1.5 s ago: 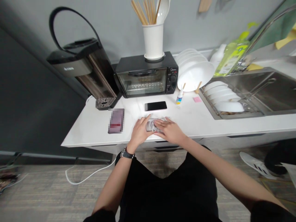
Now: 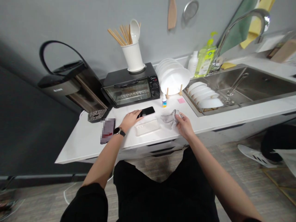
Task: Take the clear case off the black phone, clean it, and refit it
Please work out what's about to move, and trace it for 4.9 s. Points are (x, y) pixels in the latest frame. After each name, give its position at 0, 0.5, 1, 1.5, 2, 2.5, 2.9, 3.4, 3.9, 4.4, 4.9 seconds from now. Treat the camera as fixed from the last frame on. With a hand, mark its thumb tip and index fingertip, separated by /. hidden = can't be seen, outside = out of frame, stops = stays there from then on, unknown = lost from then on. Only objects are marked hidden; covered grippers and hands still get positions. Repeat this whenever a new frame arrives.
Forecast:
lilac phone with black screen: (146, 112) (142, 118) (146, 127) (143, 130) (143, 129) (144, 129) (142, 130) (142, 130) (142, 130) stops
grey cleaning cloth: (170, 119) (170, 120) (168, 122) (149, 120) (156, 119) (154, 119) (152, 125) (148, 125) (152, 124) (154, 124) (150, 128)
left hand: (143, 117)/(142, 111) (138, 119)/(138, 120) (141, 129)/(141, 125) (143, 137)/(137, 124) (145, 137)/(134, 121) stops
right hand: (175, 115)/(177, 115) (175, 115)/(176, 115) (171, 118)/(172, 119) (147, 126)/(148, 127) (148, 130)/(153, 127) (147, 131)/(151, 127) (148, 138)/(148, 132) (146, 140)/(145, 132) (145, 137)/(147, 131) (148, 137)/(148, 130) (147, 141)/(144, 132)

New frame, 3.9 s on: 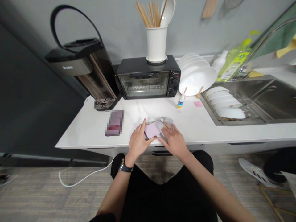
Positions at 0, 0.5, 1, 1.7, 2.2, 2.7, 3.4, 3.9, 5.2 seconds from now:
lilac phone with black screen: (154, 129) (155, 128) (156, 128) (158, 128) (161, 125) (155, 128) (155, 129) (155, 129) (152, 130)
grey cleaning cloth: (165, 125) (167, 125) (162, 128) (156, 126) (154, 129) (163, 120) (162, 122) (163, 122) (161, 122)
right hand: (156, 138)/(158, 131) (159, 138)/(159, 130) (157, 142)/(155, 131) (149, 145)/(152, 130) (148, 149)/(148, 135) (157, 132)/(159, 124) (163, 128)/(161, 124) (159, 131)/(161, 124) (151, 139)/(154, 127)

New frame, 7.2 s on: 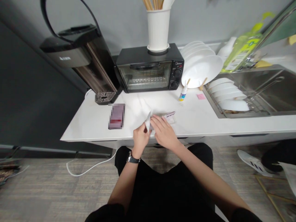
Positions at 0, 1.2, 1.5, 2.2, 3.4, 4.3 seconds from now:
lilac phone with black screen: (166, 117) (159, 125) (162, 123) hidden (158, 122) (157, 122)
grey cleaning cloth: (149, 121) (159, 127) (164, 123) (145, 131) (157, 125) (156, 126)
right hand: (157, 132)/(149, 120) (156, 134)/(157, 122) (159, 128)/(163, 114) (148, 142)/(146, 125) (153, 135)/(156, 119) (153, 136)/(155, 119)

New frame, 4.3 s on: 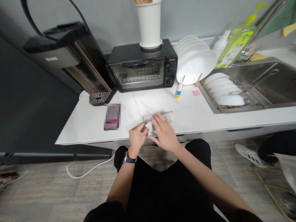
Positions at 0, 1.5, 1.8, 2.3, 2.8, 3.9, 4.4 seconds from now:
lilac phone with black screen: (154, 120) hidden (162, 119) (156, 119) (155, 127) stops
grey cleaning cloth: (152, 125) (147, 126) (147, 125) (163, 116) (155, 126) (160, 130) (161, 125)
right hand: (149, 135)/(151, 118) (144, 139)/(143, 122) (147, 136)/(146, 121) (156, 121)/(156, 113) (156, 132)/(154, 118) (156, 137)/(158, 116) (153, 139)/(158, 118)

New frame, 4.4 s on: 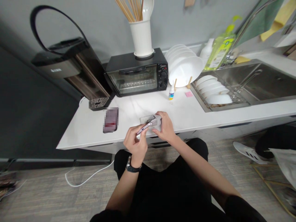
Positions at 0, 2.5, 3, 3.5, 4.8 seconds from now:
lilac phone with black screen: (147, 126) (150, 112) (153, 117) (151, 120) hidden
grey cleaning cloth: (155, 124) (171, 108) (151, 111) (145, 120) (148, 117)
left hand: (147, 128)/(147, 127) (152, 116)/(150, 116) (151, 119)/(151, 122) (153, 120)/(153, 118) (153, 119)/(151, 124)
right hand: (148, 137)/(152, 118) (172, 105)/(176, 116) (154, 117)/(144, 110) (146, 132)/(143, 110) (144, 130)/(142, 112)

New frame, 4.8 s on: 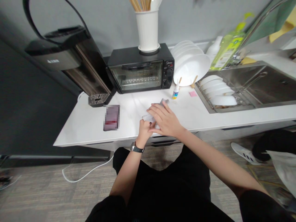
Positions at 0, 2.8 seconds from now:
right hand: (148, 130)/(146, 110) (144, 124)/(148, 115)

